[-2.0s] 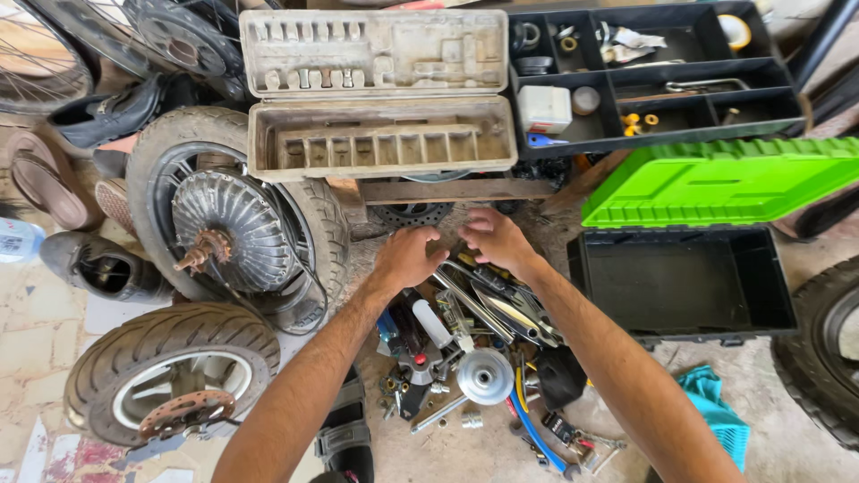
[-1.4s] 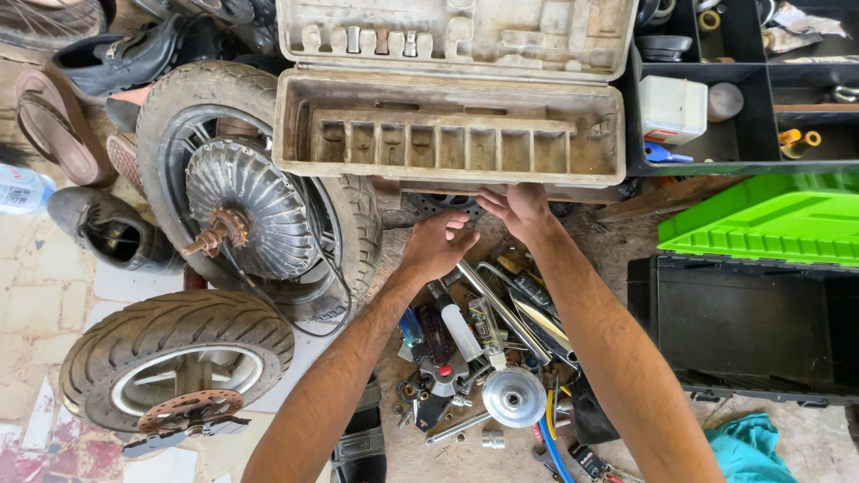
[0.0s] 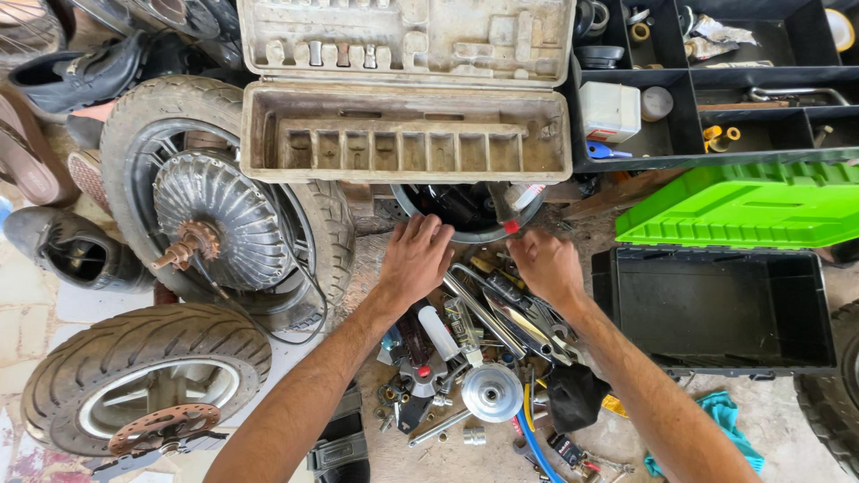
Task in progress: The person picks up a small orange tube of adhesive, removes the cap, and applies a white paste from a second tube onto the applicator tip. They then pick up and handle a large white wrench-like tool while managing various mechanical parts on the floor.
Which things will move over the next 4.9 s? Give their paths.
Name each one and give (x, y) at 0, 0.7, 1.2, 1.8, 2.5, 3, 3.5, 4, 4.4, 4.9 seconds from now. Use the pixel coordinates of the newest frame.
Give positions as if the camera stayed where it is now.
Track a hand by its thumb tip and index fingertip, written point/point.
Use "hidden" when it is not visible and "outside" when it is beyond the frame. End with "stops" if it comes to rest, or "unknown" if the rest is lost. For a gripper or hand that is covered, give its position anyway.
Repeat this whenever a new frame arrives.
orange and white glue box: (526, 196) (526, 196) (537, 195) (523, 203) (536, 202) (539, 199) (516, 206) (514, 194) (493, 201) (497, 203)
dark bottle with red cap: (503, 208) (488, 208) (491, 201) (486, 205) (478, 211) stops
left hand: (448, 249)/(443, 233) (426, 243)/(445, 233) (459, 255)/(444, 235) (480, 264)/(467, 228) (463, 261)/(448, 229) (464, 265)/(445, 234) (455, 264)/(452, 234) (449, 266)/(455, 233) stops
right hand: (512, 240)/(524, 251) (493, 233)/(500, 211) (507, 222)/(508, 213) (542, 207)/(535, 199) (489, 221)/(501, 210) (500, 221)/(500, 212) (539, 201)/(519, 177) (526, 201)/(532, 186) (500, 206)/(505, 194) (499, 213)/(512, 190)

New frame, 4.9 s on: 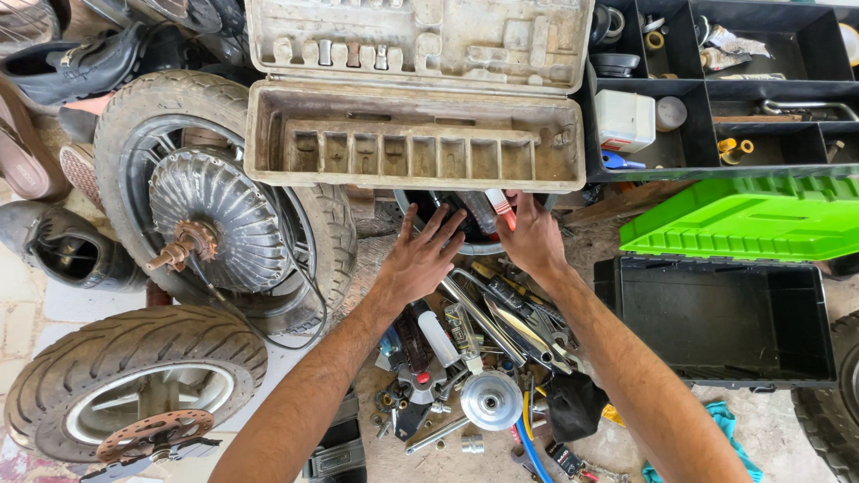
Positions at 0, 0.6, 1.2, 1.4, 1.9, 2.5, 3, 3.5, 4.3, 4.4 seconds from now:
orange and white glue box: (501, 207) (509, 229) (630, 343) (722, 388) outside outside outside outside outside outside
left hand: (449, 269)/(457, 235) (484, 237)/(476, 203) (604, 374)/(596, 320) (710, 438)/(711, 362) outside outside outside outside outside outside
right hand: (502, 217)/(516, 193) (523, 244)/(522, 213) (676, 368)/(674, 318) (752, 419)/(751, 357) outside outside outside outside outside outside

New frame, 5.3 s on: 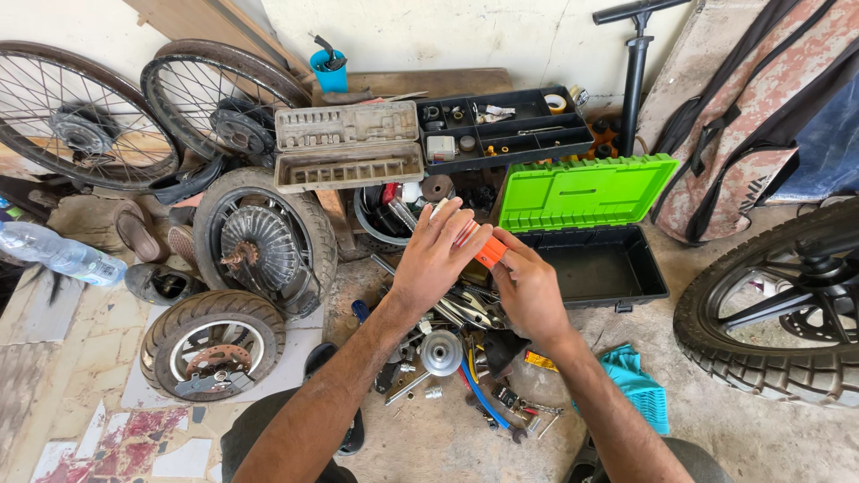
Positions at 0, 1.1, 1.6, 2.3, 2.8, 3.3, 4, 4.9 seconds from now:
orange and white glue box: (481, 244) (463, 250) (466, 246) (439, 259) (457, 265) (468, 274) (453, 257) (471, 265)
small white glue bottle: hidden (495, 245) (497, 243) (507, 253) (508, 271) (507, 283) (487, 263) (521, 252)
left hand: (468, 250)/(485, 227) (445, 259)/(457, 230) (448, 262)/(478, 231) (469, 262)/(469, 241) (484, 290)/(481, 267) (496, 301)/(496, 278) (484, 276)/(472, 255) (483, 289)/(480, 266)
right hand: (493, 263)/(489, 243) (490, 266)/(488, 253) (487, 269)/(489, 254) (553, 230)/(540, 228) (536, 238)/(525, 229) (515, 248)/(505, 234) (493, 272)/(488, 250) (522, 259)/(526, 241)

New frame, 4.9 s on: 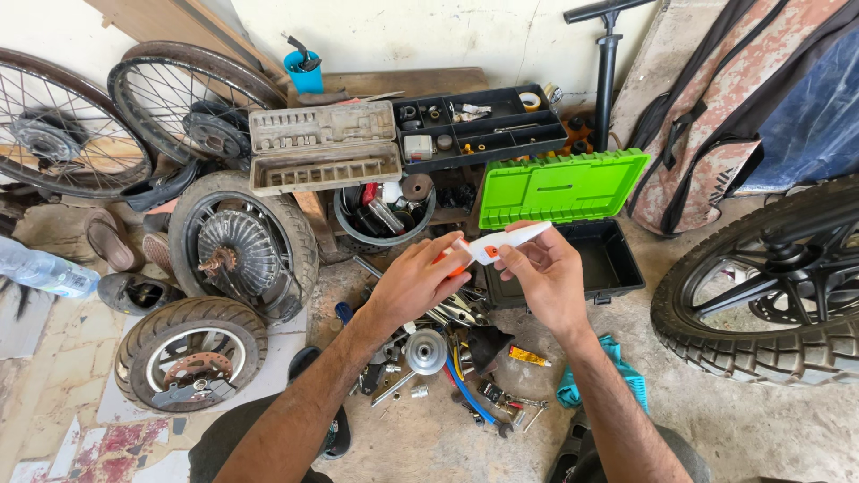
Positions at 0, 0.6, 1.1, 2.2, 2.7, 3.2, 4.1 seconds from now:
orange and white glue box: (454, 258) (442, 258) (445, 251) (454, 265) (455, 264) (452, 263) (467, 294)
small white glue bottle: (502, 243) (491, 263) (469, 262) (468, 260) (466, 250) hidden hidden
left hand: (466, 281)/(463, 259) (447, 276)/(453, 237) (452, 266)/(448, 237) (463, 282)/(461, 235) (471, 277)/(455, 245) (461, 277)/(451, 242) (471, 267)/(475, 248)
right hand: (503, 250)/(507, 232) (492, 274)/(499, 248) (466, 273)/(474, 251) (459, 266)/(459, 246) (468, 262)/(476, 250) (461, 270)/(460, 249) (482, 263)/(476, 252)

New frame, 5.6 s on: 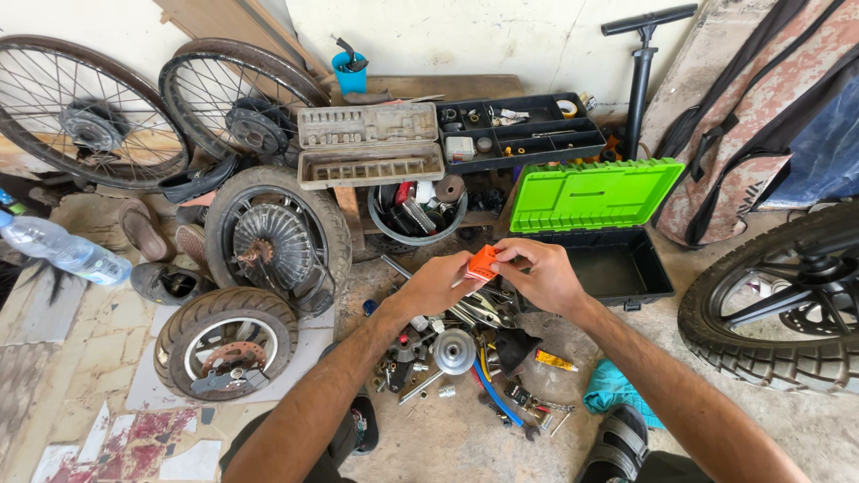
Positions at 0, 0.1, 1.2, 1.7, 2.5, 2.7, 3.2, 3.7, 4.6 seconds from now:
orange and white glue box: (479, 266) (471, 267) (438, 224) (428, 226) (439, 229) (439, 229) (429, 225) stops
left hand: (482, 283)/(476, 268) (470, 286)/(460, 275) (414, 290)/(416, 256) (406, 286)/(415, 256) (408, 284)/(416, 257) (408, 283)/(416, 256) (406, 283)/(415, 257) (404, 284)/(416, 256) (396, 275)/(416, 256)
right hand: (496, 266)/(499, 257) (483, 266)/(486, 256) (445, 235)/(453, 227) (442, 236)/(444, 227) (421, 250)/(427, 251) (438, 244)/(441, 242) (428, 237)/(431, 236) (418, 252)/(422, 239) (422, 245)/(425, 236)

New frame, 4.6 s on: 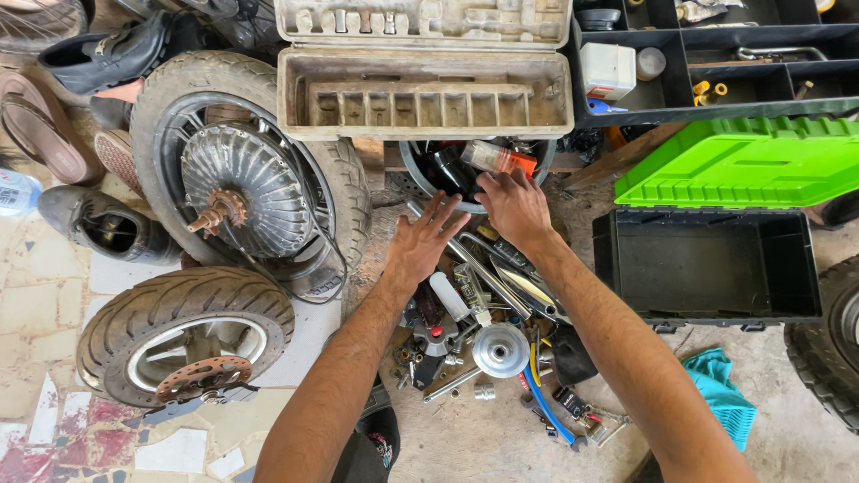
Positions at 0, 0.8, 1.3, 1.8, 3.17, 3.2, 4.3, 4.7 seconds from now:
large silver wrench: (525, 290) (525, 290) (525, 290) (523, 301) (540, 315) (543, 317) (557, 333) (551, 332)
black cloth pouch: (572, 356) (572, 356) (572, 356) (572, 356) (546, 369) (547, 369) (527, 400) (518, 409)
left hand: (434, 233)/(468, 211) (487, 295)/(492, 292) (517, 358)/(533, 326) (494, 356)/(509, 335) (525, 357)/(524, 351) (527, 357)/(526, 352) (542, 355)/(534, 335) (539, 364)/(530, 342)
right hand: (480, 197)/(485, 183) (562, 313)/(552, 299) (553, 322)/(558, 304) (553, 330)/(562, 308) (564, 331)/(559, 332) (564, 330)/(560, 332) (567, 332)/(560, 332) (572, 339)/(565, 337)

